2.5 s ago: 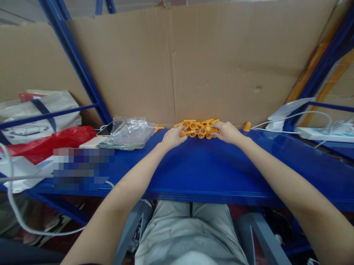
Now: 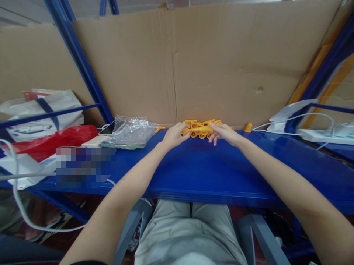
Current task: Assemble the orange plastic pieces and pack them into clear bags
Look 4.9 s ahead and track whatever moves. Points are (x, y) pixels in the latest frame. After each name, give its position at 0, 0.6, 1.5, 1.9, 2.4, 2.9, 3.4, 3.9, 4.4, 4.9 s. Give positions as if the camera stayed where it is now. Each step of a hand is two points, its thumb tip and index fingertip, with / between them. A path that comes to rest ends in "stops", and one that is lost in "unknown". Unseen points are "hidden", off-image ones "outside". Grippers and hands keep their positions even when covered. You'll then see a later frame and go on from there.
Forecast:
right hand: (206, 122)/(208, 132) (205, 132)/(204, 124) (205, 132)/(204, 125) (205, 124)/(209, 133) (204, 130)/(206, 126) (205, 122)/(210, 135) (204, 133)/(204, 126) (203, 131)/(204, 128) (203, 129)/(204, 130) (203, 127)/(204, 131)

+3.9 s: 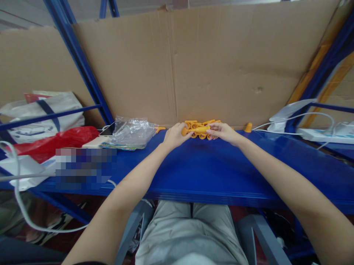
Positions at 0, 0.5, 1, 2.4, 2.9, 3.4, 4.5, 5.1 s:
orange corkscrew handle with metal spiral: (188, 131) (188, 131) (188, 131) (203, 117) (203, 117) (202, 120) (192, 122) hidden
orange plastic corkscrew sleeve: (203, 129) (202, 129) (203, 130) (215, 121) (215, 122) (213, 124) (202, 124) hidden
orange corkscrew handle with metal spiral: (160, 129) (160, 129) (160, 129) (160, 129) (166, 130) (172, 139) (176, 142) (176, 141)
left hand: (191, 132)/(187, 130) (191, 132)/(187, 130) (191, 132)/(187, 129) (161, 138)/(163, 136) (168, 140)/(173, 140) (185, 145)/(189, 147) (193, 149)/(196, 150) (193, 150)/(195, 151)
right hand: (203, 132)/(204, 129) (203, 130)/(204, 131) (203, 128)/(204, 132) (214, 124)/(212, 117) (213, 125)/(212, 117) (211, 127)/(210, 120) (199, 127)/(199, 122) (217, 119)/(219, 116)

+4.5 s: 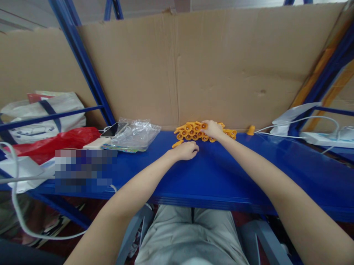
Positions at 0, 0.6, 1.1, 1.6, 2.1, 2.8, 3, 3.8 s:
right hand: (201, 130)/(201, 125) (219, 121)/(221, 119) (213, 126)/(211, 122) (210, 123)/(208, 125) (204, 125)/(204, 128) unknown

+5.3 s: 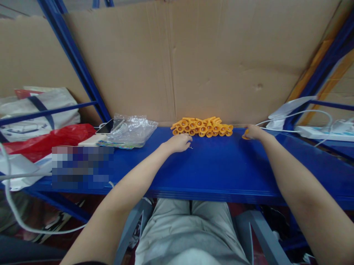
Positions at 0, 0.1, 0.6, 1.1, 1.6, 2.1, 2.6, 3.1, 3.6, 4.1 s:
orange corkscrew handle with metal spiral: (181, 141) (181, 141) (182, 141) (184, 135) (186, 131) stops
orange plastic corkscrew sleeve: (246, 135) (245, 134) (242, 132) (237, 131) (227, 123) (214, 127) (208, 128) (208, 128) stops
left hand: (188, 143)/(191, 143) (184, 142)/(188, 141) (176, 143)/(178, 142) (180, 138)/(183, 135) (184, 133)/(185, 128) (184, 133)/(185, 128) (188, 132)/(189, 127) stops
right hand: (243, 135)/(241, 130) (242, 136)/(241, 130) (235, 136)/(239, 137) (238, 135)/(235, 132) (220, 128)/(219, 123) (212, 131)/(214, 127) (205, 132)/(207, 130) (204, 131)/(207, 127) (208, 121)/(209, 134) (206, 133)/(205, 125)

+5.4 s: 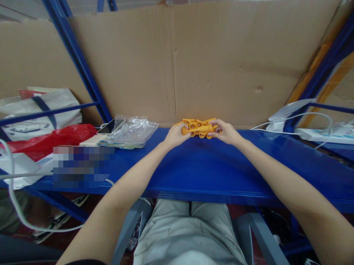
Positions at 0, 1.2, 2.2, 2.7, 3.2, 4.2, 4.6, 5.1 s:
right hand: (206, 134)/(207, 125) (206, 123)/(212, 136) (207, 123)/(208, 136) (206, 126)/(208, 132) (205, 130)/(204, 127) (207, 122)/(206, 132) (206, 129)/(208, 129) (206, 127)/(207, 130)

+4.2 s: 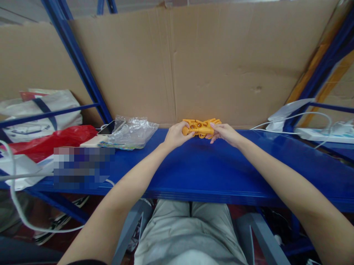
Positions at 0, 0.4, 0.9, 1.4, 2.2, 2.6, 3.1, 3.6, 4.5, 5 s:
orange corkscrew handle with metal spiral: (189, 131) (188, 130) (188, 131) (189, 132) (191, 131) (192, 131) (191, 132) (189, 132) (223, 121) (218, 119)
orange plastic corkscrew sleeve: (206, 130) (205, 128) (204, 129) (207, 131) (210, 131) (210, 131) (207, 132) (205, 132) (232, 126) (228, 126)
right hand: (207, 122)/(206, 132) (205, 129)/(208, 129) (206, 127)/(207, 131) (204, 135)/(200, 130) (204, 135)/(202, 134) (204, 135)/(202, 135) (204, 133)/(201, 133) (206, 138)/(203, 130) (226, 124)/(229, 120) (223, 124)/(228, 126)

